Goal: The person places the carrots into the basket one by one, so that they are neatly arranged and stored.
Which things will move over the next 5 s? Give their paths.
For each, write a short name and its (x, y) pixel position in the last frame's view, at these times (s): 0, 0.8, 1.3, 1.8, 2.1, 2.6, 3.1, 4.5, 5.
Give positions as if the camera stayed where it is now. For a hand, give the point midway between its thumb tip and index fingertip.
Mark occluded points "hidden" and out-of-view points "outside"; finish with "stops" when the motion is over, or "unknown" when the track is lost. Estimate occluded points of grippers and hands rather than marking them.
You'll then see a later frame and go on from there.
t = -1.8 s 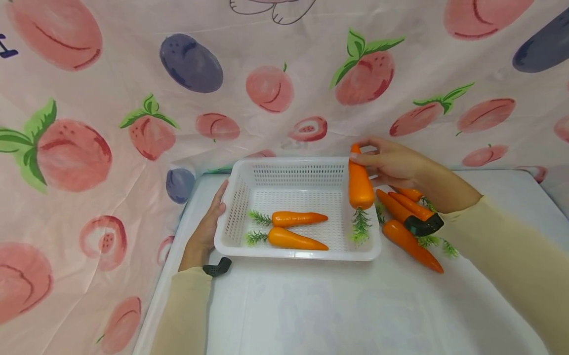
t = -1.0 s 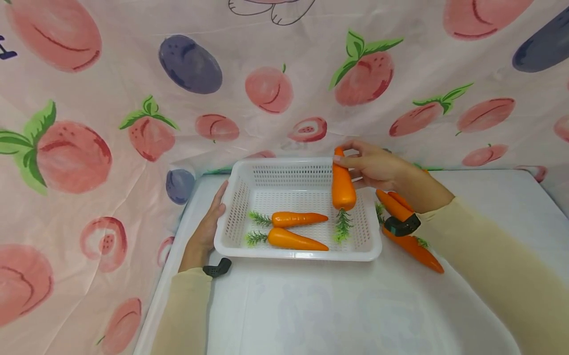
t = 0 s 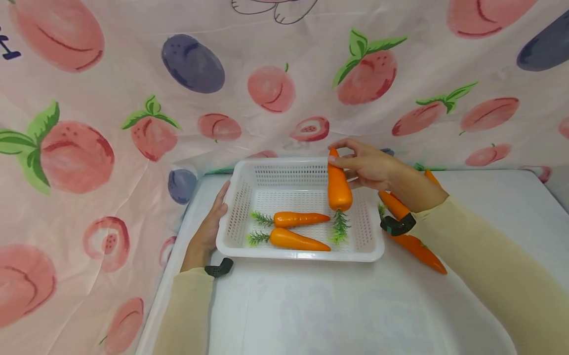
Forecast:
orange toy carrot: (338, 183) (331, 185) (332, 211) stops
right hand: (330, 153) (330, 153) (332, 153) (337, 153) (344, 153) (367, 153) (406, 156) (446, 180) (442, 190)

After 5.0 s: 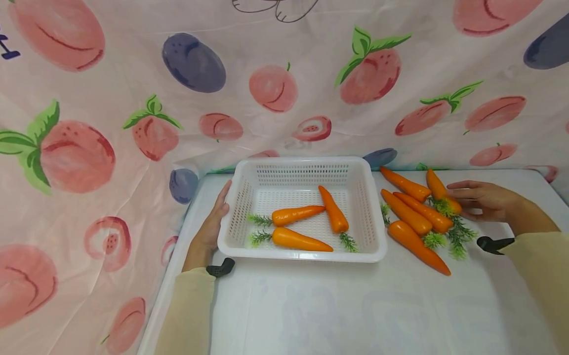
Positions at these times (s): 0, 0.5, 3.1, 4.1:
yellow-orange toy carrot: (441, 192) (440, 191) (455, 171) (418, 166)
right hand: (446, 190) (443, 196) (457, 174) (424, 166)

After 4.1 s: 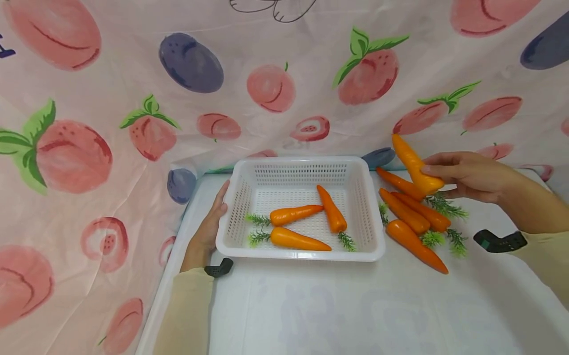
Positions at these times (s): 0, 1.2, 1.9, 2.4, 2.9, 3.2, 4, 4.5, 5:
yellow-orange toy carrot: (416, 167) (368, 166) (348, 164) (333, 159) (323, 164) (318, 167) (299, 190) stops
right hand: (422, 166) (371, 168) (351, 165) (337, 161) (328, 166) (324, 169) (324, 169) (326, 169) (335, 165)

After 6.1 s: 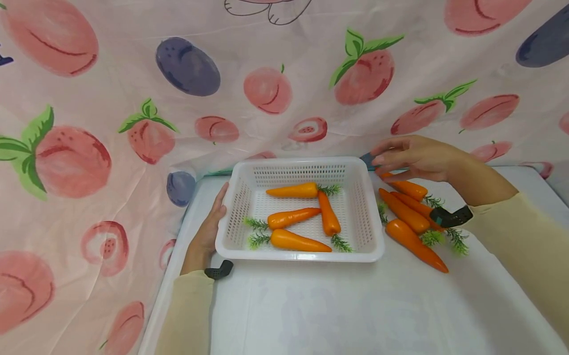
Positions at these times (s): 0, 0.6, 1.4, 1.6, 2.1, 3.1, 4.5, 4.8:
orange toy carrot: (405, 186) (405, 186) (405, 186) (405, 186) (405, 186) (402, 184) (408, 177) (410, 175)
right hand: (374, 158) (399, 157) (414, 161) (413, 164) (413, 170) (408, 186) (415, 179) (417, 177)

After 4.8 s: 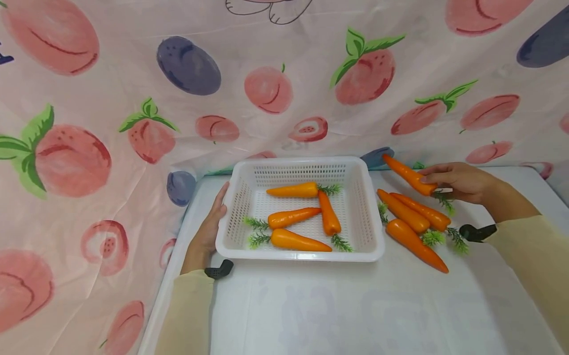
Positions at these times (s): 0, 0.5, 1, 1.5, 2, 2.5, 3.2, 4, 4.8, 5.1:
orange toy carrot: (411, 176) (410, 172) (403, 170) (393, 168) (379, 169) (366, 168) (340, 170) (314, 174) (307, 175) (307, 179)
right hand: (417, 178) (418, 174) (414, 170) (404, 169) (391, 170) (377, 170) (350, 171) (326, 175) (319, 177) (320, 176)

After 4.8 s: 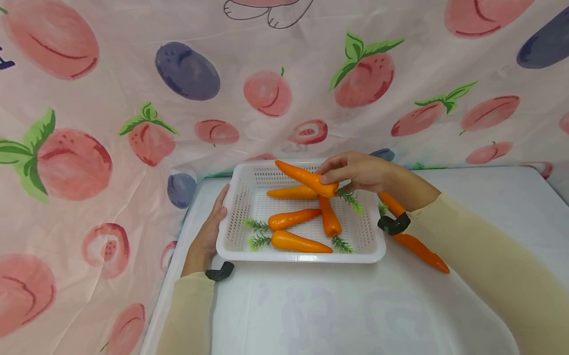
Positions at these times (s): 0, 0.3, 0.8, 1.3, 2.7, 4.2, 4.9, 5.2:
orange toy carrot: (307, 178) (306, 182) (292, 206) stops
right hand: (319, 179) (320, 179) (324, 178) (342, 173) (421, 173) (424, 208) (424, 207) (425, 203)

